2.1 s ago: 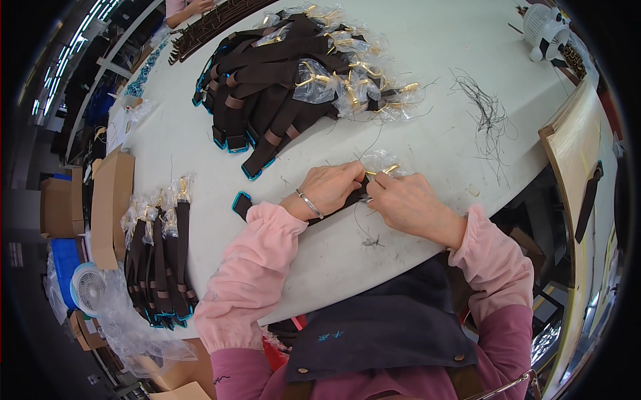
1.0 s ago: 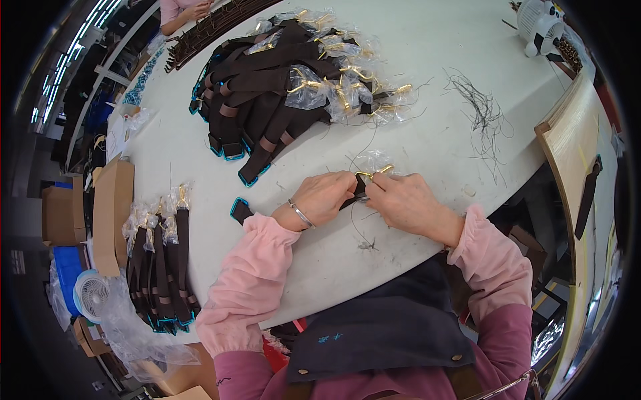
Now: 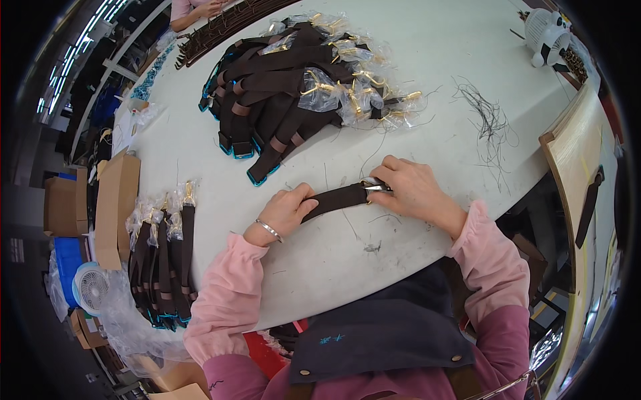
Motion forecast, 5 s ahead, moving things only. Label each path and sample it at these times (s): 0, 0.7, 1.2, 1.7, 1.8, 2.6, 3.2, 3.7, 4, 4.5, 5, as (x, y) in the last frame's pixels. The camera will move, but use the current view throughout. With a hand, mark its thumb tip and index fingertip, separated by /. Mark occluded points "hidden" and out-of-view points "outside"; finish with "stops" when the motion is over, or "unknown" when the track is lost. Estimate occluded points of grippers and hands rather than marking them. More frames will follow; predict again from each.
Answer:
dark brown strap with gold hook and blue buckle: (316, 205) (306, 216) (303, 218) (305, 218) (305, 217) (304, 218) (318, 219) (320, 218) (321, 217) (321, 218) (328, 220)
thread snips with orange cord: (383, 186) (386, 181) (366, 188) (365, 191) (366, 190) (365, 184) (381, 209) (379, 208) stops
left hand: (314, 204)/(309, 202) (341, 203)/(341, 199) (343, 193)/(344, 192) (342, 194)/(343, 196) (342, 194)/(343, 195) (341, 192)/(341, 193) (348, 182)/(352, 190) (349, 181)/(354, 190) (349, 181)/(353, 191) (350, 180)/(354, 189) (364, 165)/(367, 175)
right hand: (382, 187)/(386, 177) (381, 194)/(387, 178) (371, 196)/(372, 184) (370, 196)/(374, 187) (370, 197)/(373, 188) (371, 200)/(376, 194) (382, 218)/(391, 209) (378, 218)/(387, 209) stops

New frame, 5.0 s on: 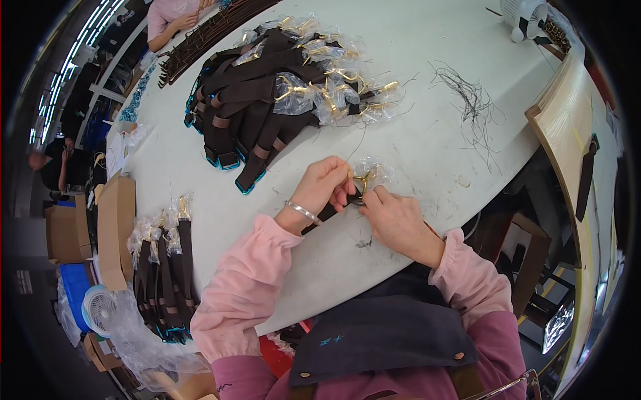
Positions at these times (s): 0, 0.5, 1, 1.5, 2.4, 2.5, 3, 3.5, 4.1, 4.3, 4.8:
dark brown strap with gold hook and blue buckle: (317, 220) (319, 213) (316, 219) (314, 215) (292, 257) (295, 255) stops
dark brown strap with gold hook and blue buckle: (248, 90) (248, 90) (248, 90) (248, 90) (248, 90) (248, 90) (241, 98) (256, 86) (304, 192) stops
thread snips with orange cord: (365, 204) (389, 209) (374, 201) (388, 176) (335, 180) (320, 183) (373, 100) (297, 94) (382, 150) (377, 156) (372, 163)
left hand: (347, 161)/(352, 171) (356, 195)/(360, 185) (355, 187)/(354, 186) (344, 170)/(331, 141) (343, 267)/(340, 232) (351, 265)/(344, 226) (261, 118)/(258, 95) (257, 95)/(258, 86) (292, 202)/(279, 200) (287, 203)/(276, 197) (300, 201)/(283, 196)
right hand: (365, 211)/(374, 203) (382, 215)/(387, 204) (379, 206)/(378, 200) (378, 189)/(386, 172) (328, 198)/(336, 186) (325, 184)/(326, 174) (376, 103)/(379, 84) (303, 98)/(306, 89) (375, 162)/(378, 165) (376, 164)/(377, 158) (372, 172)/(375, 163)

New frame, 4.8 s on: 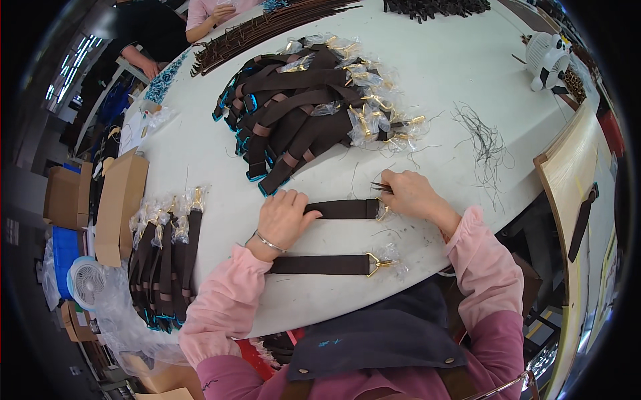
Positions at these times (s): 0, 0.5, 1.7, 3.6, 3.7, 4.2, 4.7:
dark brown strap with gold hook and blue buckle: (320, 210) (317, 223) (317, 225) (311, 223) stops
thread snips with orange cord: (387, 188) (393, 235) (407, 172) (377, 197) (376, 198) (375, 200) (372, 202)
left hand: (314, 214)/(299, 206) (356, 225)/(347, 215) (355, 215)/(347, 210) (359, 199)/(356, 198) (357, 199)/(355, 197) (359, 199)/(356, 199) (355, 194)/(352, 195)
right hand: (385, 197)/(389, 188) (385, 220)/(390, 218) (395, 186)/(394, 167) (379, 206)/(382, 198) stops

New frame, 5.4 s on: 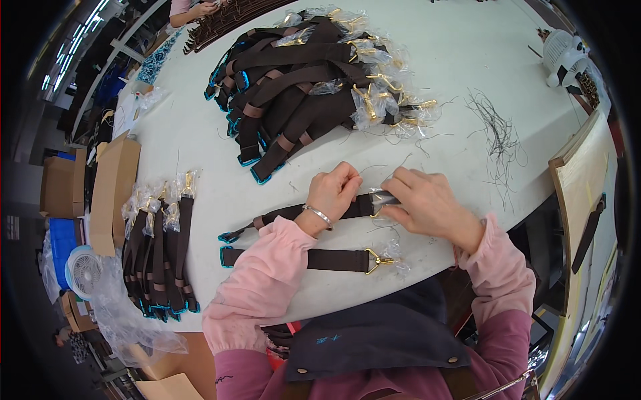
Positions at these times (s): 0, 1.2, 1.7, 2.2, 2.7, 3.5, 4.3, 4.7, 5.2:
dark brown strap with gold hook and blue buckle: (309, 211) (323, 205) (326, 205) stops
thread snips with orange cord: (389, 198) (401, 219) (394, 213) (391, 209) (387, 210) (447, 198) (391, 210) (390, 207) (390, 214)
left hand: (358, 180)/(353, 183) (372, 206)/(367, 197) (371, 198)/(367, 189) (372, 195)/(368, 185) (372, 193)/(370, 183) (364, 196)/(371, 187) (373, 196)/(377, 190) (375, 195)/(378, 187) (378, 180)/(375, 167)
right hand: (388, 211)/(390, 192) (396, 230)/(402, 210) (394, 221)/(404, 211) (394, 219)/(401, 212) (393, 221)/(398, 214) (445, 183)/(439, 176) (397, 222)/(401, 210) (400, 220)/(399, 208) (399, 222)/(400, 204)

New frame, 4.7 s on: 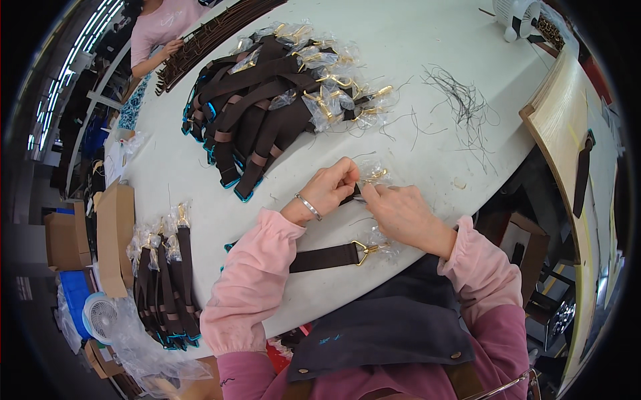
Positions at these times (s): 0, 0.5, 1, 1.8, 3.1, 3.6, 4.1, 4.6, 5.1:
dark brown strap with gold hook and blue buckle: (309, 210) (310, 211) (305, 208) (296, 211) stops
thread snips with orange cord: (368, 198) (368, 205) (386, 164) (368, 177) (354, 181) (355, 181) (354, 180) (355, 169) (368, 193)
left hand: (351, 190)/(352, 181) (349, 175)/(344, 163) (298, 211)/(295, 204) (335, 196)/(335, 193) (335, 186)/(337, 191) (333, 187)/(336, 194) (333, 187)/(336, 193) (333, 185)/(335, 191) (332, 171)/(336, 179)
right hand: (381, 208)/(375, 197) (379, 210)/(375, 192) (376, 173)/(385, 167) (371, 186)/(373, 168) (364, 187)/(364, 176) (364, 187)/(366, 177) (359, 187)/(363, 178) (364, 186)/(368, 174) (370, 202)/(378, 188)

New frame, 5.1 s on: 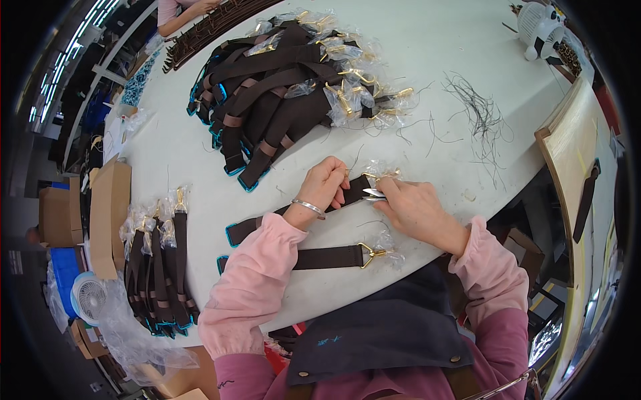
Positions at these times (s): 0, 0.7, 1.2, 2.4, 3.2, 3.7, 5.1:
dark brown strap with gold hook and blue buckle: (306, 259) (306, 259) (306, 259) (306, 259) (306, 259) (274, 254) (160, 272)
dark brown strap with gold hook and blue buckle: (306, 208) (307, 207) (309, 207) (313, 203) (303, 216) (278, 220) (167, 257)
thread snips with orange cord: (379, 195) (376, 198) (399, 188) (376, 195) (398, 190) (413, 193) (392, 206)
left hand: (344, 167)/(347, 176) (354, 168)/(355, 176) (357, 205)/(354, 189) (361, 188)/(359, 186) (264, 248)/(257, 218) (226, 252)/(226, 238) (184, 217)/(181, 201)
right hand: (380, 204)/(390, 191) (375, 207)/(384, 199) (395, 197)/(405, 185) (384, 202)/(384, 191) (383, 203)/(393, 197) (393, 196)/(396, 194) (387, 213)/(390, 203)

